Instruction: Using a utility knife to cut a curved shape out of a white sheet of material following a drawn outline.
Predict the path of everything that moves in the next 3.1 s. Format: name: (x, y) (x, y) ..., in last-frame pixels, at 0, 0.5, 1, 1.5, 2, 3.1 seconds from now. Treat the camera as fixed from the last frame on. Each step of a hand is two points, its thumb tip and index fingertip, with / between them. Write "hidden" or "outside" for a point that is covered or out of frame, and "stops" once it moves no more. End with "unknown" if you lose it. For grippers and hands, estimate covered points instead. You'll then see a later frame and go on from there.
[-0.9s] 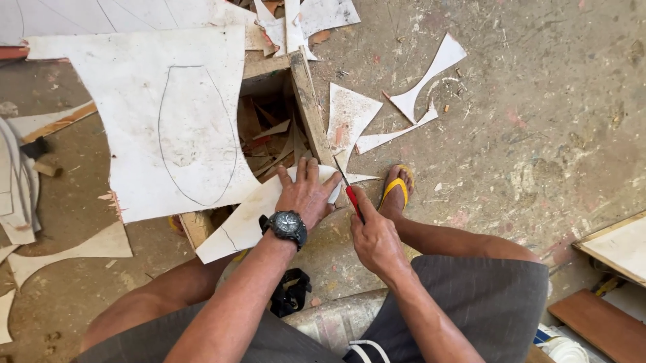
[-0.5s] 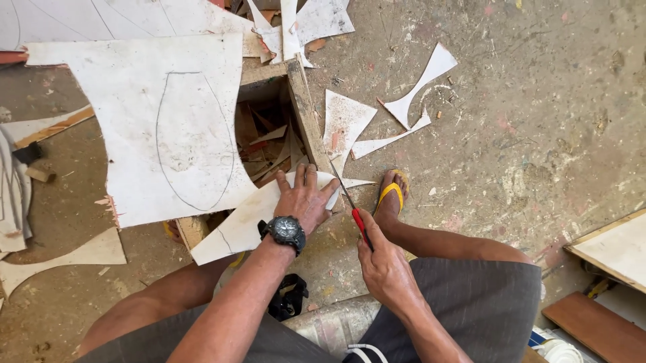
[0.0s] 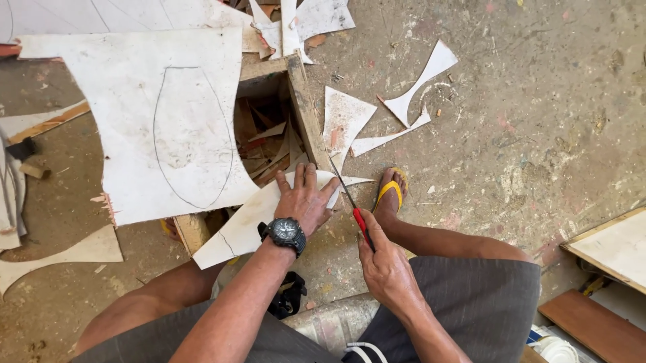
red-handled knife: (354, 209) (347, 195) (351, 205) (345, 192) (345, 189) (356, 211)
right hand: (363, 242)/(363, 208) (353, 223)/(352, 192) (355, 237)/(357, 202) (345, 223)/(347, 191) (336, 215)/(339, 187) (361, 246)/(363, 215)

